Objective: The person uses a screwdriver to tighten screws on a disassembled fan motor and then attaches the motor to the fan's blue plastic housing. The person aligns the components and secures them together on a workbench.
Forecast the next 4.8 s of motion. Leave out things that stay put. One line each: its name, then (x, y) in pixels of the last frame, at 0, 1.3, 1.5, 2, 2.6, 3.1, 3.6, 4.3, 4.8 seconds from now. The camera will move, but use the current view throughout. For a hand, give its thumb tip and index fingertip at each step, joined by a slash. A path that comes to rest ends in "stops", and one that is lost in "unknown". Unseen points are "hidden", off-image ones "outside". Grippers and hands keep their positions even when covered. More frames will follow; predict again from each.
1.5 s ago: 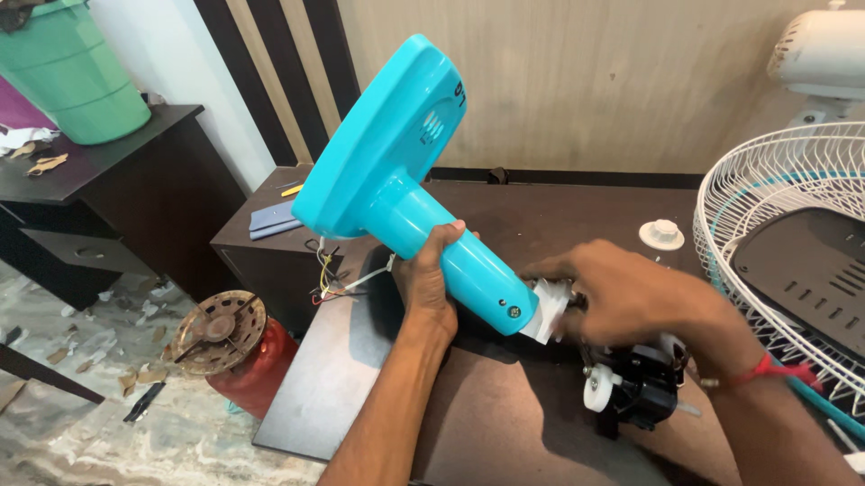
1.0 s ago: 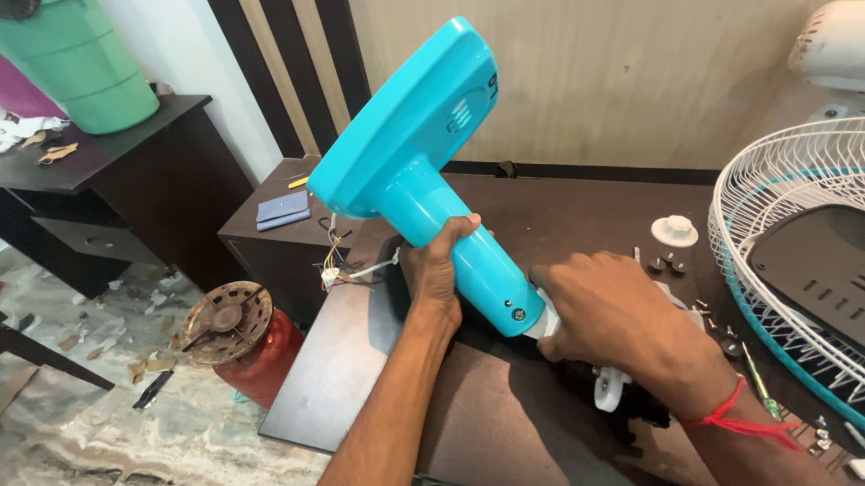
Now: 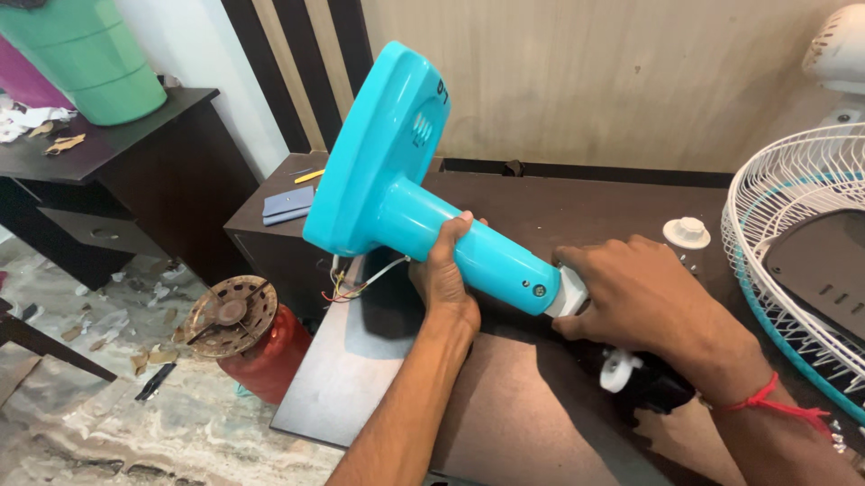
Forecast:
blue plastic fan base: (401, 205) (402, 217) (401, 222) (388, 230) (389, 220) stops
fan motor with white neck joint: (641, 354) (663, 349) (672, 352) (671, 348) (663, 344) (670, 337) (694, 310) stops
left hand: (467, 216)/(455, 215) (523, 334)/(531, 255) (531, 327)/(531, 252) (541, 312)/(526, 241) (539, 309)/(530, 236) stops
right hand: (560, 330)/(557, 269) (574, 332)/(557, 258) (574, 323)/(562, 254) (579, 313)/(577, 244) (576, 296)/(574, 244) (579, 295)/(565, 240) (617, 241)/(614, 199) outside/(836, 374) outside

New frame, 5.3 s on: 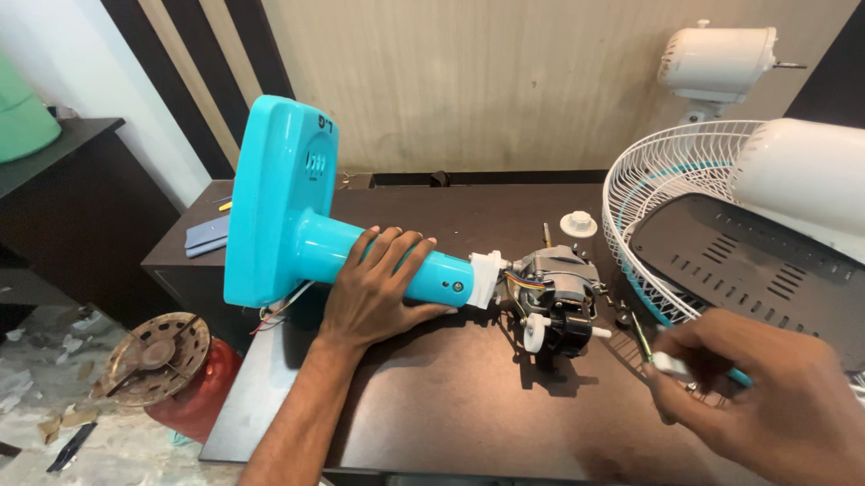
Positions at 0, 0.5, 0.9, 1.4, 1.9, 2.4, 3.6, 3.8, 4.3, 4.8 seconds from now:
blue plastic fan base: (305, 239) (309, 242) (307, 244) (308, 245) (312, 242) (314, 242) (314, 248) (313, 249) (312, 246) (299, 256)
white wing screw: (670, 366) (478, 306) (458, 286) (453, 286) (445, 294) (446, 302) (451, 303) (442, 302) (455, 299) (468, 294)
left hand: (452, 314)/(433, 243) (456, 315)/(430, 244) (456, 315)/(430, 246) (457, 314)/(429, 246) (451, 313)/(431, 249) (441, 319)/(433, 250) (443, 314)/(433, 252) (446, 316)/(432, 252) (435, 321)/(436, 256) (394, 298)/(417, 257)
right hand: (654, 383)/(665, 356) (475, 321)/(476, 292) (460, 298)/(464, 278) (449, 298)/(457, 277) (440, 302)/(440, 276) (442, 322)/(439, 289) (451, 317)/(460, 279) (447, 315)/(453, 289) (449, 310)/(461, 292) (464, 302)/(472, 288)

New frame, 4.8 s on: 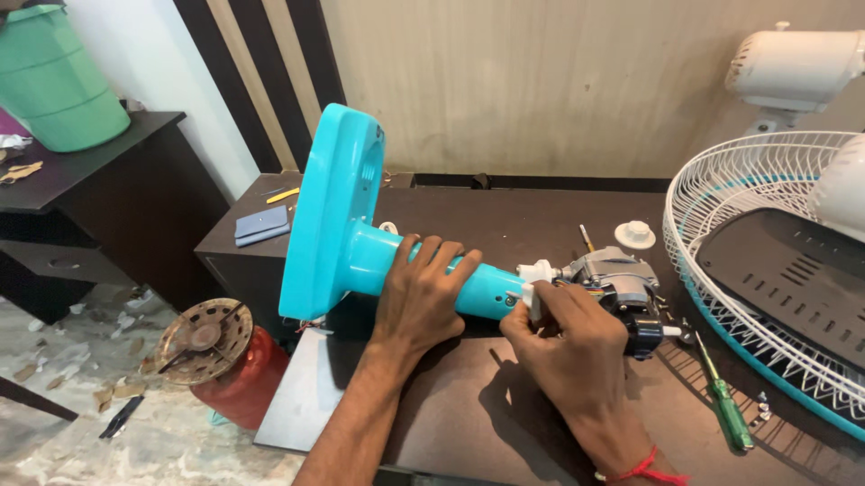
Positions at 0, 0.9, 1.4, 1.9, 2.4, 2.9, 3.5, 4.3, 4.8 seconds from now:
blue plastic fan base: (355, 250) (353, 252) (349, 254) (350, 254) (350, 252) (349, 254) (349, 256) (342, 262) (340, 261)
fan motor with white neck joint: (616, 286) (616, 286) (602, 279) (606, 276) (606, 276) (606, 276) (597, 269) stops
white wing screw: (530, 300) (505, 291) (493, 290) (527, 289) (510, 287) (500, 293) (500, 289) (498, 290) (492, 293)
left hand: (445, 297)/(472, 257) (454, 293)/(472, 254) (453, 295)/(469, 252) (451, 289)/(468, 254) (454, 288)/(469, 255) (452, 291)/(469, 257) (451, 289)/(465, 259) (459, 281)/(464, 249) (453, 282)/(461, 249)
right hand: (522, 307)/(533, 293) (496, 303)/(505, 292) (484, 305)/(493, 293) (520, 299)/(528, 299) (504, 301)/(511, 285) (498, 308)/(497, 288) (499, 301)/(499, 274) (483, 305)/(503, 269) (486, 311)/(502, 270)

